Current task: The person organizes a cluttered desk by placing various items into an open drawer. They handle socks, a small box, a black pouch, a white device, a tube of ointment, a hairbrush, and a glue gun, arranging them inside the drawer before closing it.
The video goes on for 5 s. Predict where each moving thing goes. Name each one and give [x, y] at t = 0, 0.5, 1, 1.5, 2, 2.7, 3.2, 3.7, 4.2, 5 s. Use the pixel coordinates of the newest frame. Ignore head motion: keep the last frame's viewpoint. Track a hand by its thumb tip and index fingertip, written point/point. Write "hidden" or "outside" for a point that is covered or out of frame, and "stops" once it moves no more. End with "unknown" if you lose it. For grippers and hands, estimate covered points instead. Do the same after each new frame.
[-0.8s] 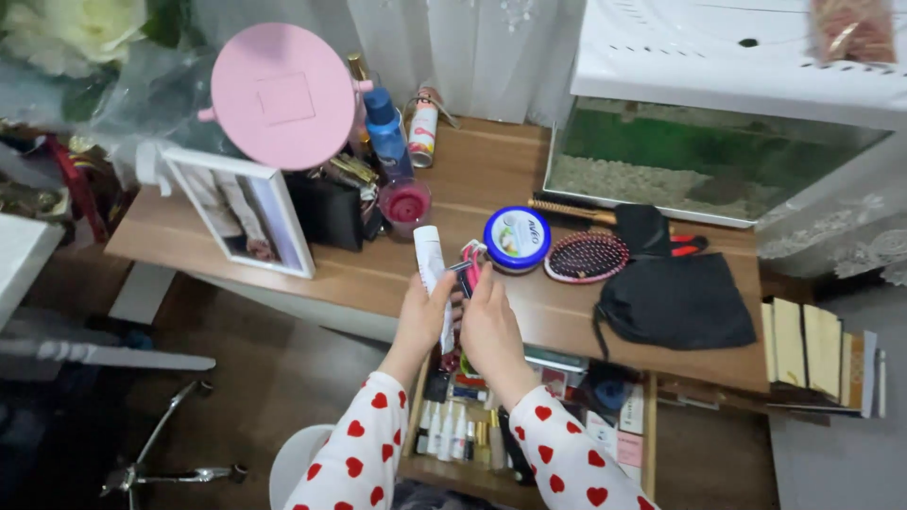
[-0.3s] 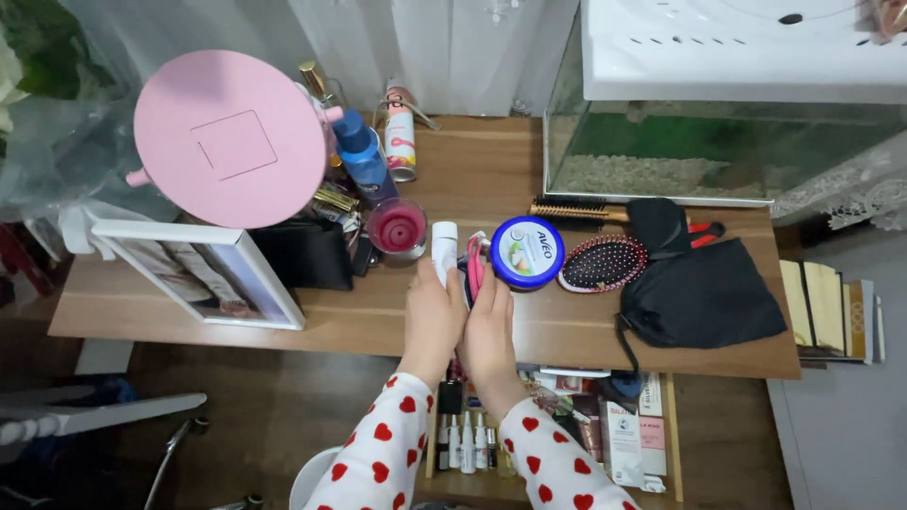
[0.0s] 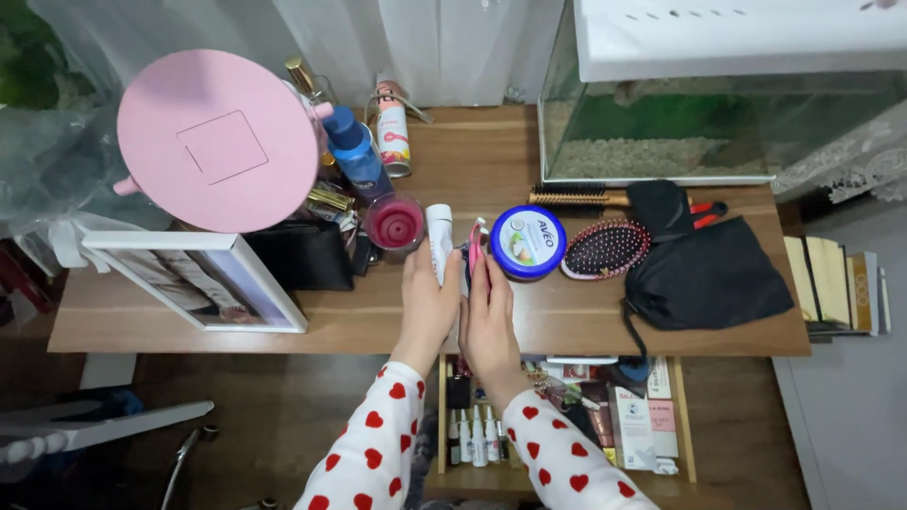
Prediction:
white ointment tube: [442, 256] [437, 280] stops
bunch of pink and blue razors: [473, 251] [481, 258] [486, 274] stops
white Balatus medicine box: [633, 428] [633, 428] [633, 428] [633, 428] [640, 421] [587, 429] [589, 442] [583, 476] [509, 388] [461, 137]
dark packet with blue round item: [632, 370] [632, 370] [632, 370] [632, 370] [632, 370] [632, 365] [634, 384] [632, 416] [578, 295] [520, 221]
left hand: [456, 252]/[432, 236] [469, 327]/[422, 268] [484, 357]/[472, 330] [597, 464]/[599, 434] [606, 453]/[589, 438] [599, 419]/[566, 411] [607, 441]/[570, 424] [592, 467]/[559, 437] [523, 380]/[487, 355] [513, 117]/[454, 129]
right hand: [463, 294]/[479, 257] [468, 301]/[474, 267] [534, 354]/[525, 327] [645, 465]/[661, 438] [621, 445]/[655, 437] [643, 383]/[636, 395] [634, 388]/[633, 391] [654, 446]/[644, 430] [592, 331]/[593, 328] [525, 200]/[584, 187]

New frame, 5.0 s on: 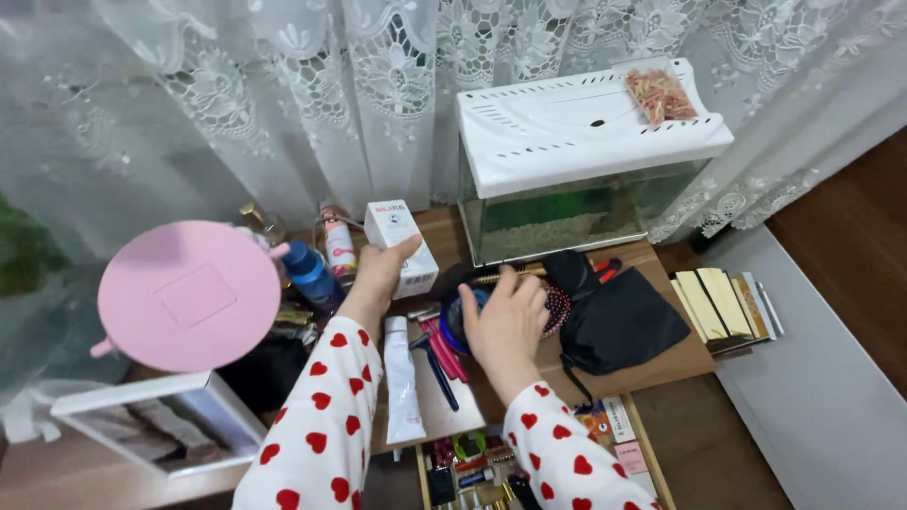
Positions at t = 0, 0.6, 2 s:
dark packet with blue round item: [465, 303] [463, 310] [426, 304]
left hand: [439, 227]/[394, 240] [410, 252]/[391, 250] outside
right hand: [462, 289]/[507, 270] [466, 312]/[485, 294] outside

